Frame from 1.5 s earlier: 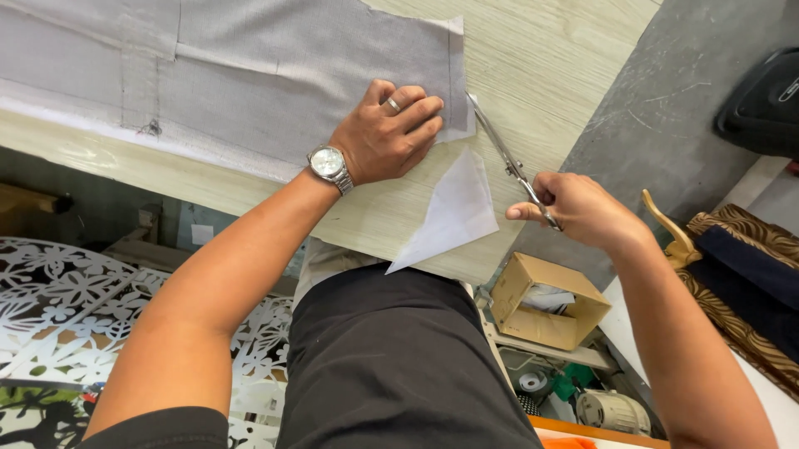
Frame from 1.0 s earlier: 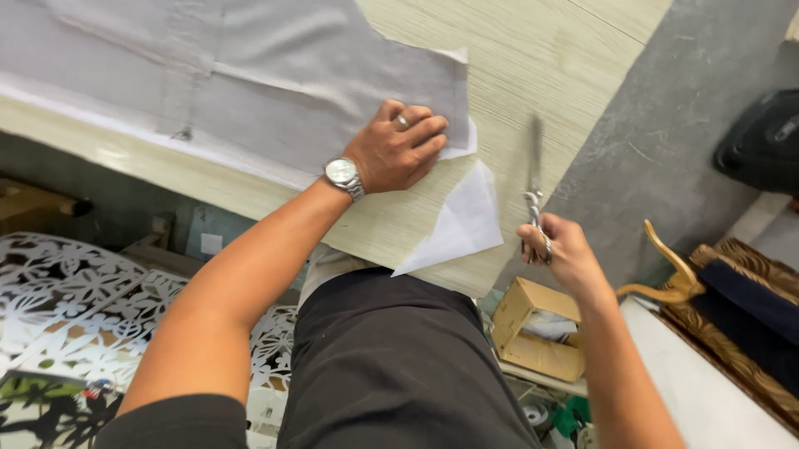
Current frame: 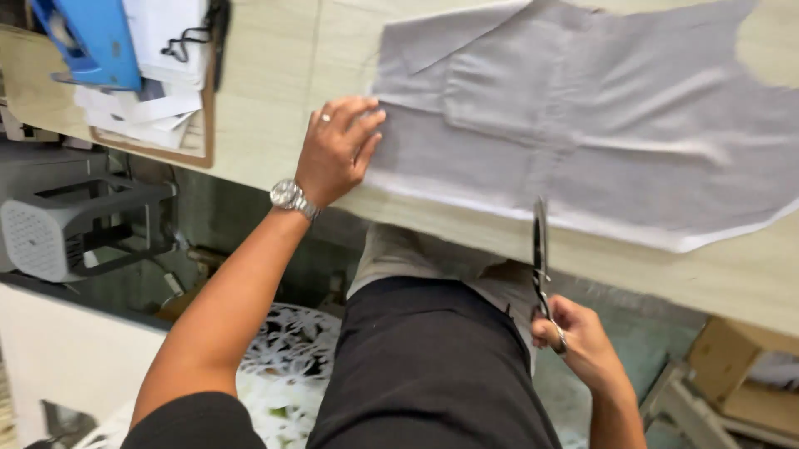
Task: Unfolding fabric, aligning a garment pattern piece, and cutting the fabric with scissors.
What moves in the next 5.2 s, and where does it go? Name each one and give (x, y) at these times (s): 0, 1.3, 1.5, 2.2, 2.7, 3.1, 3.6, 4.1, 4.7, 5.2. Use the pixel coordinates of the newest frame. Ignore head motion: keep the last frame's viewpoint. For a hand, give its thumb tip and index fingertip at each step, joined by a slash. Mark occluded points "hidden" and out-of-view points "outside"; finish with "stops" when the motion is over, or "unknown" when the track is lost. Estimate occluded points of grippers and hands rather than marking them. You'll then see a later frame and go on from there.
metal tailor's scissors: (541, 272) (679, 321) (727, 305) (717, 263) (728, 266) (722, 263) (727, 267) (722, 267) (745, 287) (726, 279)
left hand: (380, 128)/(386, 111) (579, 314)/(592, 304) (628, 274)/(653, 264) (683, 204)/(719, 154) (686, 215)/(722, 156) (687, 213)/(724, 155) (685, 214)/(725, 157) (685, 212)/(725, 157) (653, 186)/(664, 148) (633, 194)/(649, 162)
right hand: (531, 317)/(542, 327) (655, 359)/(681, 356) (742, 346)/(786, 325) (738, 294)/(794, 280) (746, 293)/outside (740, 292)/(795, 277) (743, 296)/(798, 283) (739, 297)/(792, 283) (755, 326)/outside (741, 318)/(791, 300)

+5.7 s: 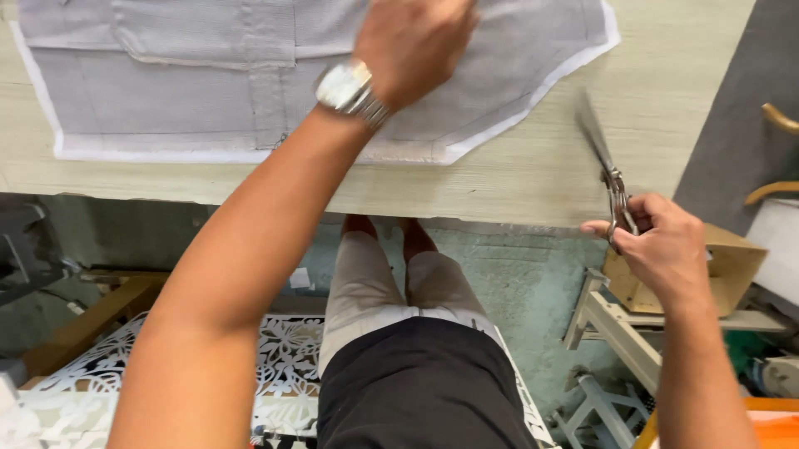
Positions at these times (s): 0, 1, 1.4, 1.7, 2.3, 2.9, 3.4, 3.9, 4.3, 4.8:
metal tailor's scissors: (612, 178) (668, 119) (668, 119) (668, 119) (668, 119) (668, 119) (668, 119) (667, 118) (640, 178) (536, 177)
grey garment pattern piece: (310, 56) (319, 11) (321, 61) (340, 53) outside outside (304, 70) stops
left hand: (444, 21)/(456, 18) outside outside outside (133, 45)/(135, 47) (72, 2)/outside (390, 125)/(386, 79) (444, 127)/(446, 63) (449, 117)/(455, 57) (453, 118)/(460, 57)
right hand: (593, 228)/(624, 226) (504, 148)/(509, 112) (499, 116)/(498, 82) (373, 146)/(363, 113) (261, 116)/(249, 74) (407, 113)/(407, 91) (639, 166)/(657, 150) (643, 174)/(669, 159) (636, 222)/(662, 203) (568, 209)/(585, 174)

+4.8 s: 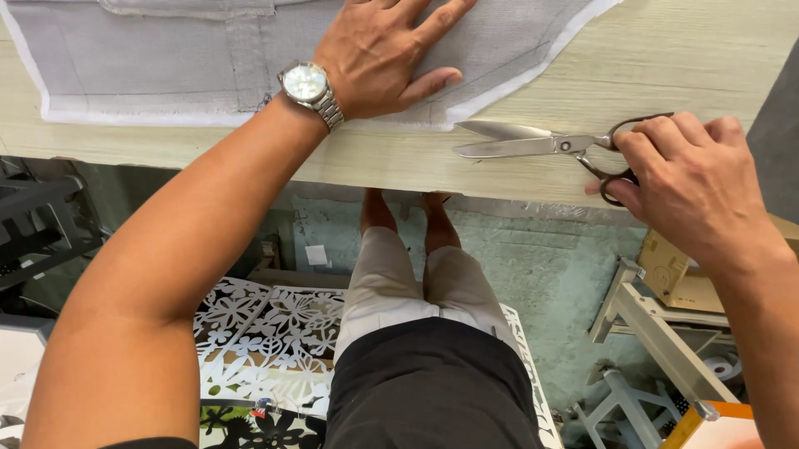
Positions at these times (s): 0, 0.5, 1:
left hand: (464, 72)/outside (459, 84)/outside (461, 88)/outside

